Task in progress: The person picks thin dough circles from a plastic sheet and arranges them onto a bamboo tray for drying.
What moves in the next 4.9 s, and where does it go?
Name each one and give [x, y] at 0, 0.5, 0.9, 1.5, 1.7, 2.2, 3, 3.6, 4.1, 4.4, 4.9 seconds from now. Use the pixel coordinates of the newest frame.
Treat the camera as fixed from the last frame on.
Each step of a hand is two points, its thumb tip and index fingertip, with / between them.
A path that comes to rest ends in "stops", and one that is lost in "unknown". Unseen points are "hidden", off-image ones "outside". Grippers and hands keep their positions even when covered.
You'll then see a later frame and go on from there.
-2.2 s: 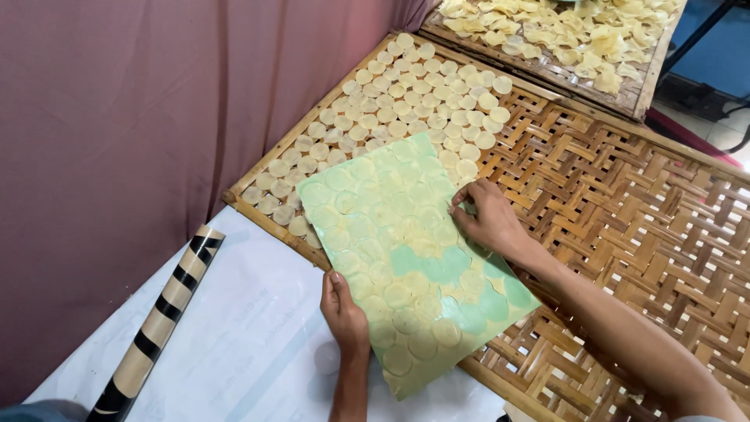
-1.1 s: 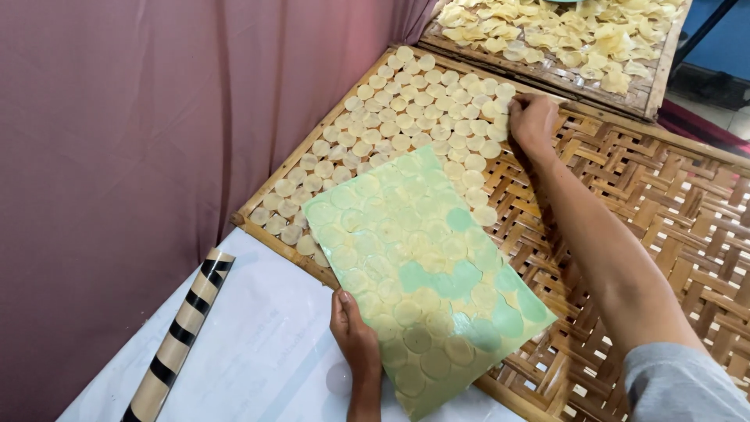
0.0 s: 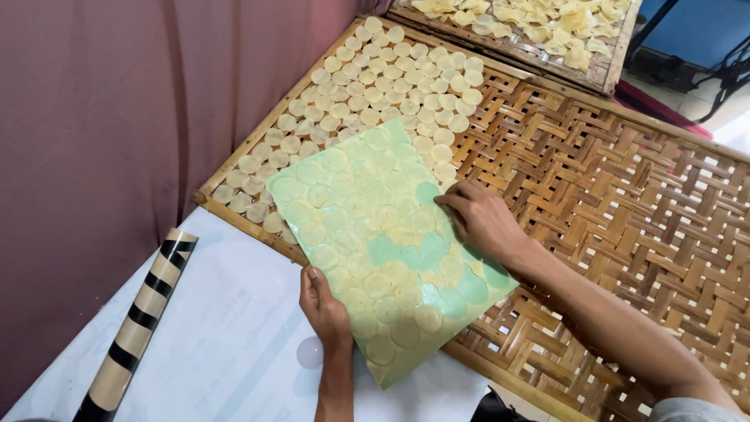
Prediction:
thin dough circle: hidden [442, 210] [439, 205] [466, 236] [471, 236] [470, 196] [456, 157] [458, 165] stops
thin dough circle: hidden hidden hidden hidden hidden hidden [423, 220] [423, 220] [425, 221] [428, 216] [434, 204]
right hand: [446, 212]/[439, 200] [441, 210]/[446, 201] [449, 201]/[445, 195] [464, 226]/[443, 195] [467, 222]/[445, 210] [477, 193]/[473, 179] [464, 157]/[460, 150] [465, 161]/[466, 149] [425, 223]/[427, 211] [427, 214]/[430, 209] [443, 201]/[442, 197]

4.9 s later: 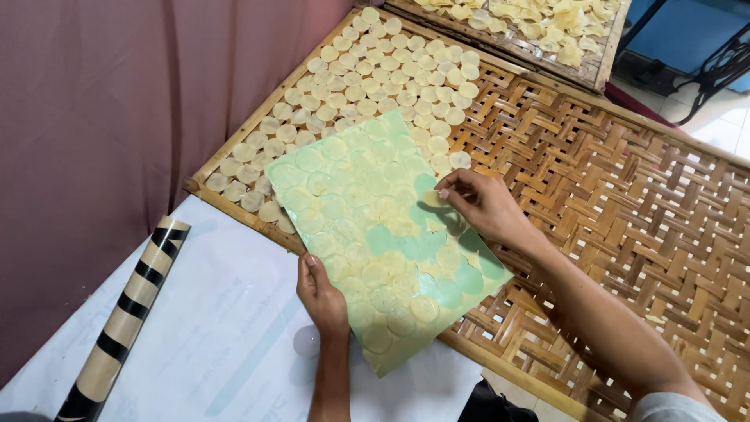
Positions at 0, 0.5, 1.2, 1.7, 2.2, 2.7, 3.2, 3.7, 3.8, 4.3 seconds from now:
thin dough circle: [434, 198] [455, 141] stops
thin dough circle: [404, 196] [404, 196] [411, 200] [418, 181] [465, 133] stops
right hand: [443, 195]/[441, 192] [464, 138]/[466, 130] [415, 201]/[418, 195] [428, 182]/[432, 176] [471, 128]/[478, 125] [433, 176]/[431, 166] [419, 208]/[421, 204] [420, 232]/[425, 225] [424, 233]/[429, 227] [428, 220]/[427, 209]

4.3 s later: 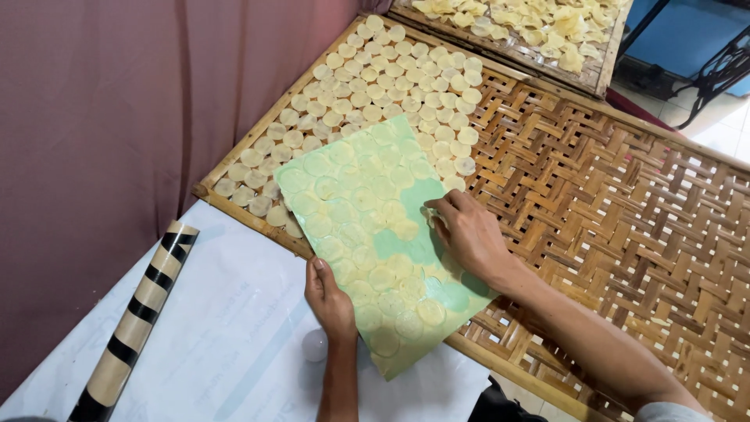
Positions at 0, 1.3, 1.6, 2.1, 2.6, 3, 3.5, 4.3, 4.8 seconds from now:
thin dough circle: [405, 229] [405, 229] [416, 235] [426, 232] [434, 238] [426, 252] [434, 262] [426, 264] [446, 245]
right hand: [433, 222]/[432, 212] [436, 245]/[433, 229] [415, 239]/[422, 228] [434, 229]/[436, 224] [446, 253]/[446, 244] [438, 271]/[437, 262] [441, 267]/[441, 260] [436, 281]/[436, 271] [446, 244]/[446, 238]

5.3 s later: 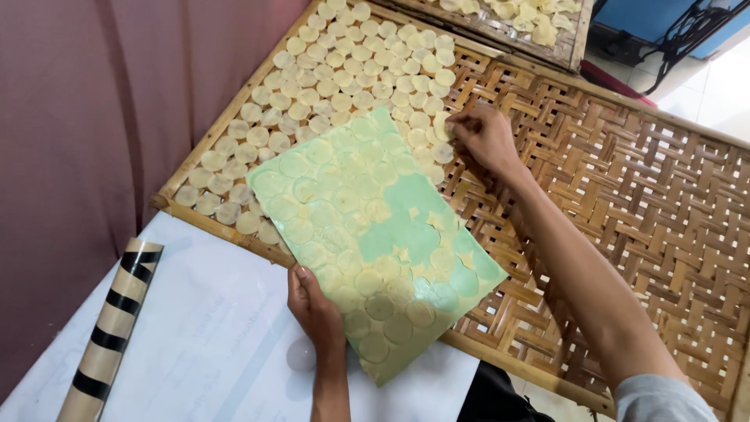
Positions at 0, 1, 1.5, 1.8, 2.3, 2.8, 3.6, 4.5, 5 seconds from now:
thin dough circle: [443, 124] [473, 99] [457, 100] [447, 110] [447, 108] [452, 99] stops
thin dough circle: hidden [379, 209] [379, 209] [379, 209] [379, 209] [379, 209] [388, 208] [465, 82] [467, 83]
right hand: [450, 128]/[451, 122] [480, 100]/[485, 93] [462, 99]/[467, 91] [461, 99]/[461, 94] [453, 105]/[460, 100] [455, 111]/[459, 92] [399, 203]/[401, 199] [474, 73]/[477, 70] [408, 168]/[405, 158]

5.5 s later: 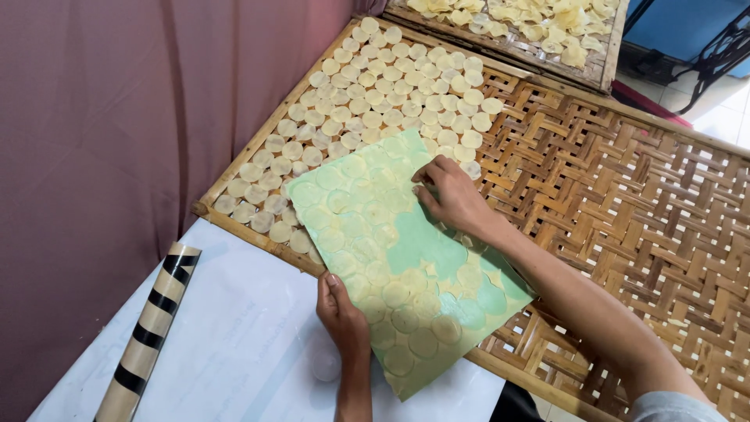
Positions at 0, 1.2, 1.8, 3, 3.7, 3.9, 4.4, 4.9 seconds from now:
thin dough circle: [417, 189] [445, 219] [462, 201] [491, 86] stops
thin dough circle: hidden hidden hidden hidden [400, 199] [406, 198] [427, 171] [489, 78]
right hand: [418, 190]/[419, 181] [456, 212]/[452, 215] [474, 191]/[469, 190] [488, 104]/[502, 87] [405, 207]/[408, 195] [404, 200]/[409, 196] [439, 168]/[441, 165] [497, 72]/[501, 73]

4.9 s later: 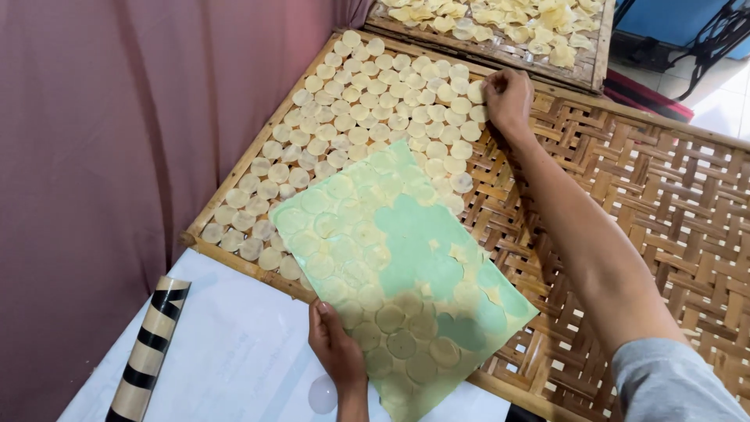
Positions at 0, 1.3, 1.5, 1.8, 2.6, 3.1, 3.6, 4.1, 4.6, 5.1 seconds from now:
green plastic sheet with dough: [400, 279] [401, 291] [401, 288] [401, 287] [406, 278] [408, 283] [405, 292] stops
thin dough circle: [376, 254] [378, 267] [378, 265] [438, 202] [504, 89] stops
right hand: [485, 85]/[489, 85] [378, 267]/[385, 260] [386, 261]/[392, 253] [449, 197]/[451, 190] [508, 84]/[514, 78] [435, 173]/[430, 169] [399, 242]/[402, 233] [392, 255]/[386, 242] [385, 248]/[389, 239] [383, 247]/[388, 236]

